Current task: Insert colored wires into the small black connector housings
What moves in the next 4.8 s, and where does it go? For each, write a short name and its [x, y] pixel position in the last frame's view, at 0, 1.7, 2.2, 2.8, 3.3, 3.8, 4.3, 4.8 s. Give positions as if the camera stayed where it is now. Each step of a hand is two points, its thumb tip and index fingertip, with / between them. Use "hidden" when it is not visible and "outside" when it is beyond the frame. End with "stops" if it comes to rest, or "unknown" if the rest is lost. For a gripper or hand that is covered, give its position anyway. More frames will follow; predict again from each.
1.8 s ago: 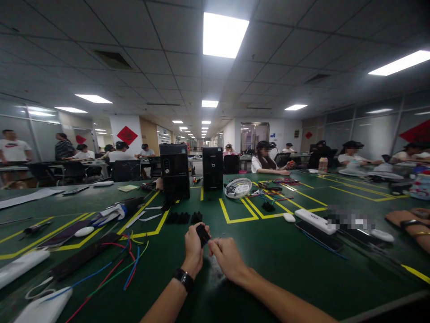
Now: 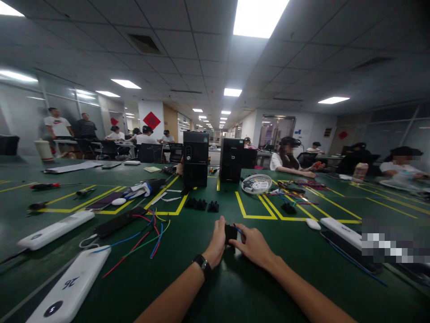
small black connector housing: [230, 233] [190, 203] stops
small black connector housing: [289, 208] [289, 208] [289, 208] [289, 208] [244, 225] [231, 224] [234, 228] [227, 227]
blue wire: [356, 264] [356, 264] [356, 264] [356, 264] [356, 264] [356, 264] [315, 250] [275, 237]
right hand: [232, 238]/[233, 224] [193, 199]/[190, 200] [238, 217]/[233, 214] [292, 213]/[290, 204] [249, 227]/[248, 223] [301, 224]/[297, 219] [329, 240]/[322, 239] [248, 231]/[240, 231]

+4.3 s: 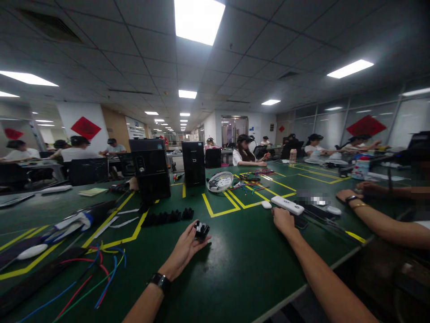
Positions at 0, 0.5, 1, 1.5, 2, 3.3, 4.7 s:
small black connector housing: [202, 231] [193, 231] [187, 226] [187, 225] [185, 228] [192, 230] [192, 229]
blue wire: [268, 227] [237, 228] [230, 226] hidden hidden hidden hidden
left hand: [198, 228]/[198, 221] [188, 221]/[192, 219] [183, 219]/[185, 217] [181, 220]/[184, 216] [181, 222]/[187, 217] [188, 223]/[196, 224] [188, 219]/[194, 224]
right hand: [276, 214]/[272, 215] [214, 230]/[207, 232] [203, 228]/[202, 233] [200, 227]/[194, 224] [194, 232]/[192, 245] [193, 239]/[198, 252] [194, 241]/[195, 253]

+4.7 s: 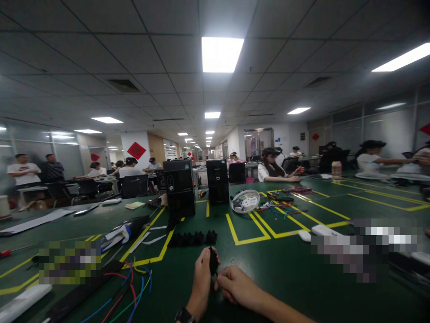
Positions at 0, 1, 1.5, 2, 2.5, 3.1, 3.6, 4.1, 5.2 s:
small black connector housing: [213, 261] [213, 280] [210, 274] [204, 275] [204, 273] [211, 258] [196, 259] [220, 256] [216, 223]
row of black connector housings: [199, 239] [199, 239] [199, 239] [199, 239] [199, 239] [199, 239] [199, 239] [199, 239] [209, 236]
blue wire: hidden hidden hidden hidden hidden hidden [217, 260] [228, 258] hidden
left hand: [210, 248]/[216, 254] [206, 257]/[208, 255] [202, 254]/[206, 253] [202, 251]/[207, 251] [200, 251]/[206, 246] [202, 247]/[203, 240] [189, 246]/[189, 243] [211, 248]/[214, 249] [207, 243]/[214, 221]
right hand: [216, 276]/[217, 292] [214, 293]/[215, 291] [217, 284]/[217, 291] [215, 284]/[215, 294] [213, 287]/[212, 299] [218, 269]/[217, 288] [220, 271]/[217, 279] [225, 271]/[223, 252] [221, 240]/[221, 225]

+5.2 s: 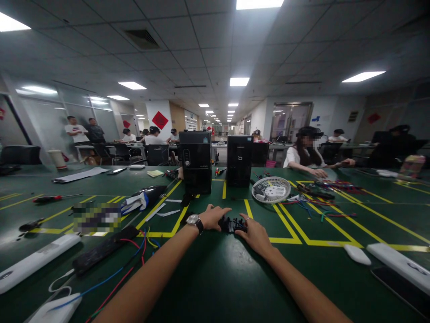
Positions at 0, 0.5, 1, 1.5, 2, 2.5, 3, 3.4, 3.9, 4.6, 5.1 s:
small black connector housing: hidden hidden [188, 219] [192, 220] [191, 220] [190, 220] [196, 221] [220, 224] [263, 227] [272, 229] [272, 229]
small black connector housing: [240, 225] [239, 223] [239, 226] [241, 227] [240, 227] [245, 230] [245, 230] [295, 236] [341, 237] [330, 231] [330, 231]
row of black connector housings: [225, 224] [218, 223] [213, 223] [216, 224] [216, 224] [214, 224] [222, 225] [248, 227] [295, 229] [301, 230] [301, 230]
bunch of colored wires: [138, 256] [138, 256] [138, 256] [138, 256] [138, 256] [138, 256] [138, 256] [138, 256] [138, 256] [138, 256] [155, 259]
left hand: [221, 232]/[232, 209] [217, 216]/[220, 202] [187, 214]/[186, 208] [191, 215]/[189, 211] [191, 212]/[188, 209] [188, 208]/[187, 209] [197, 209]/[194, 212] [220, 213]/[217, 214] [264, 216]/[260, 220] [168, 228]/[164, 226] [155, 250]/[156, 239]
right hand: [238, 232]/[240, 215] [237, 231]/[239, 215] [238, 231]/[238, 218] [239, 230]/[238, 218] [239, 230]/[238, 218] [247, 220]/[247, 212] [252, 296]/[243, 283] [246, 317]/[238, 303] [280, 247]/[274, 252] [256, 240]/[252, 237] [161, 250]/[169, 237]

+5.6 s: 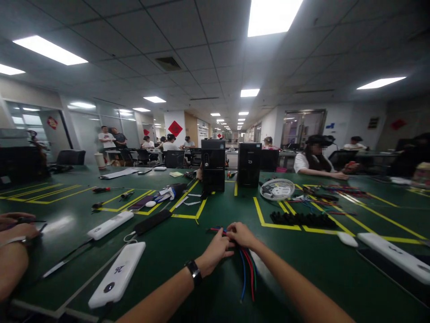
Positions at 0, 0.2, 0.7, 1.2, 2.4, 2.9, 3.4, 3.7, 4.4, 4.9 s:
small black connector housing: [276, 217] [276, 217] [276, 217] [276, 217] [276, 217] [277, 219] [271, 221] [250, 228] [232, 221] [232, 217]
bunch of colored wires: [243, 251] [269, 268] [275, 266] [390, 300] [396, 284] [413, 295] [360, 267] stops
yellow-green wire: hidden hidden [200, 221] [260, 264] [320, 256] [322, 260] stops
blue wire: hidden hidden hidden hidden [407, 310] [407, 310] [378, 273] [360, 249] [260, 241] [264, 243]
left hand: [232, 240]/[224, 227] [249, 256]/[238, 233] [203, 227]/[206, 225] [254, 269]/[260, 274] [278, 223]/[270, 211] [279, 223]/[275, 213] [277, 229]/[269, 216] [259, 239]/[248, 222] [232, 225]/[230, 213] [237, 225]/[230, 213]
right hand: [228, 233]/[226, 233] [247, 242]/[242, 244] [266, 256]/[255, 251] [355, 272]/[343, 263] [331, 264]/[322, 262] [324, 251]/[316, 249] unknown

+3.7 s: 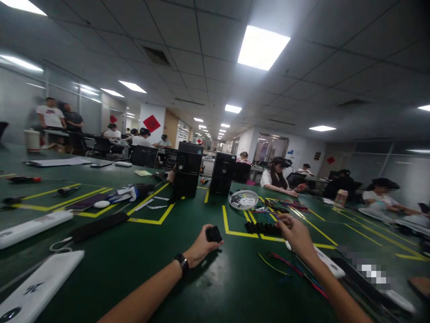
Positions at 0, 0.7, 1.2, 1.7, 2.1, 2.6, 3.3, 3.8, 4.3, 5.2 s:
small black connector housing: [214, 234] [197, 226] [199, 222] [198, 223] [198, 224] [197, 224] [197, 228] [192, 230] [188, 229] [183, 224]
blue wire: [296, 251] [222, 246] [225, 248] [226, 253] [223, 253] [221, 257] [221, 253] [217, 252] [211, 256] [228, 254]
left hand: [221, 244]/[214, 228] [197, 231]/[197, 218] [202, 231]/[197, 218] [204, 227]/[198, 217] [204, 228]/[200, 217] [203, 228]/[198, 217] [195, 216]/[200, 221] [192, 217]/[194, 219] [188, 216]/[190, 216] [184, 211]/[186, 218]
right hand: [278, 222]/[275, 221] [213, 238]/[210, 236] [210, 239]/[207, 239] [209, 241]/[206, 240] [208, 243]/[204, 242] [205, 245]/[202, 242] [203, 241]/[200, 249] [202, 239]/[200, 245] [197, 243]/[196, 248] [209, 245]/[208, 250]

